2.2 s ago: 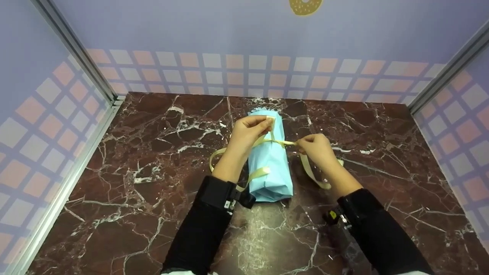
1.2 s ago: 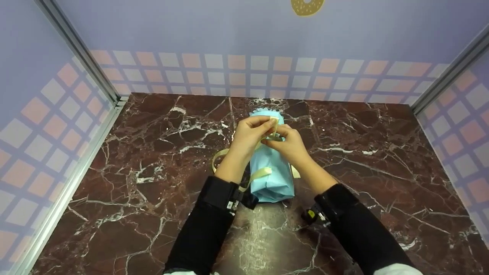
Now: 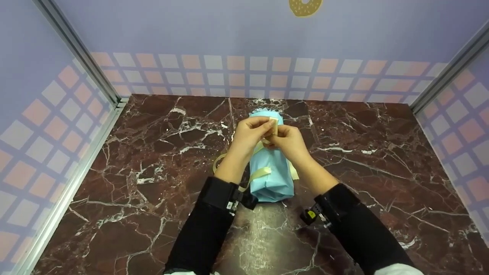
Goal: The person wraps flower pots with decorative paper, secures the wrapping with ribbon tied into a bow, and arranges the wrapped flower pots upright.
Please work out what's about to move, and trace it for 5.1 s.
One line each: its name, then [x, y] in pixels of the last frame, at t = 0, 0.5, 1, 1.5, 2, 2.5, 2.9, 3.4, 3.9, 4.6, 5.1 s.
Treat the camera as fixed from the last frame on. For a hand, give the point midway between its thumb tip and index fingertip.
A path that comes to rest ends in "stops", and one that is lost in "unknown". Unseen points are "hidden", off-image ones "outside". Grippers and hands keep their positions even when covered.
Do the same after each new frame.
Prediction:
left hand: [272, 118] [270, 118] [266, 118] [265, 118] [262, 117] [262, 117] [263, 118] [263, 118] [266, 120] [264, 120] [259, 119]
right hand: [263, 131] [268, 136] [286, 138] [288, 124] [292, 129] [296, 127] [282, 137] [286, 144] [272, 138] [274, 134] [277, 129]

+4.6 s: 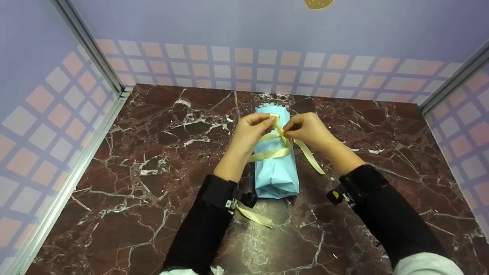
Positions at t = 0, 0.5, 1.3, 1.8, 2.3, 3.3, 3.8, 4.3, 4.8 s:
yellow ribbon: [282, 135] [283, 133] [282, 137] [280, 135] [280, 135] [284, 129] [278, 130] [273, 133] [271, 136]
left hand: [272, 116] [267, 114] [264, 116] [262, 116] [262, 115] [260, 110] [245, 111] [233, 119] [227, 127]
right hand: [281, 130] [285, 124] [290, 129] [296, 125] [287, 138] [299, 117] [318, 120] [323, 134] [322, 147]

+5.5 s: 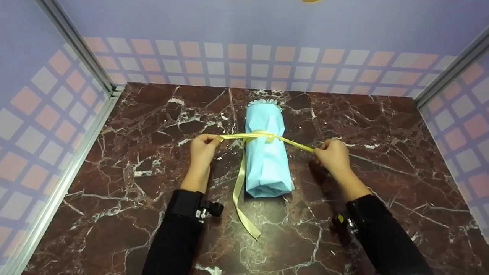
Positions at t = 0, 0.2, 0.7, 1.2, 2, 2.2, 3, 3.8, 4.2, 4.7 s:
flower pot wrapped in blue paper: [267, 150] [267, 150] [267, 150] [267, 150] [272, 150] [271, 149] [274, 115] [275, 110] [282, 112] [283, 112]
yellow ribbon: [264, 136] [265, 136] [270, 135] [270, 136] [270, 136] [271, 136] [275, 128] [274, 137] stops
left hand: [217, 136] [220, 137] [227, 139] [241, 146] [255, 144] [257, 143] [258, 128] [261, 130] [259, 125] [265, 118]
right hand: [315, 149] [317, 151] [323, 149] [302, 149] [279, 146] [275, 147] [279, 128] [282, 127] stops

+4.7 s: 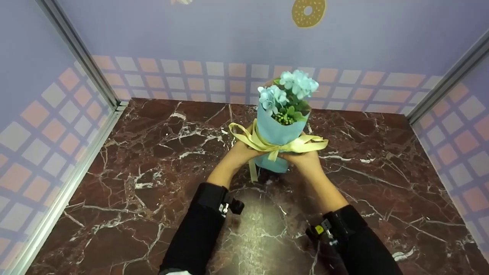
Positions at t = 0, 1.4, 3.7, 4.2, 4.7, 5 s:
flower pot wrapped in blue paper: [280, 126] [283, 130] [275, 135] stops
yellow ribbon: [275, 149] [278, 152] [270, 156] [267, 156] stops
right hand: [282, 140] [279, 144] [273, 148] [272, 147] [277, 143] [291, 148]

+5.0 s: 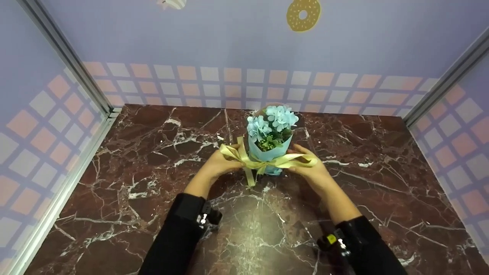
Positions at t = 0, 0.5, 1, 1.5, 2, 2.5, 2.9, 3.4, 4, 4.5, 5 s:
yellow ribbon: [263, 164] [262, 165] [262, 165] [261, 165] [261, 167] [265, 167] [263, 168] [259, 174] [262, 167] stops
left hand: [240, 153] [224, 155] [233, 172] [246, 181] [260, 199] [259, 178] [246, 167] [245, 180] [233, 150] [225, 143] [221, 142]
right hand: [289, 154] [291, 176] [285, 187] [283, 182] [270, 184] [251, 182] [257, 185] [265, 179] [245, 214] [281, 168] [293, 162]

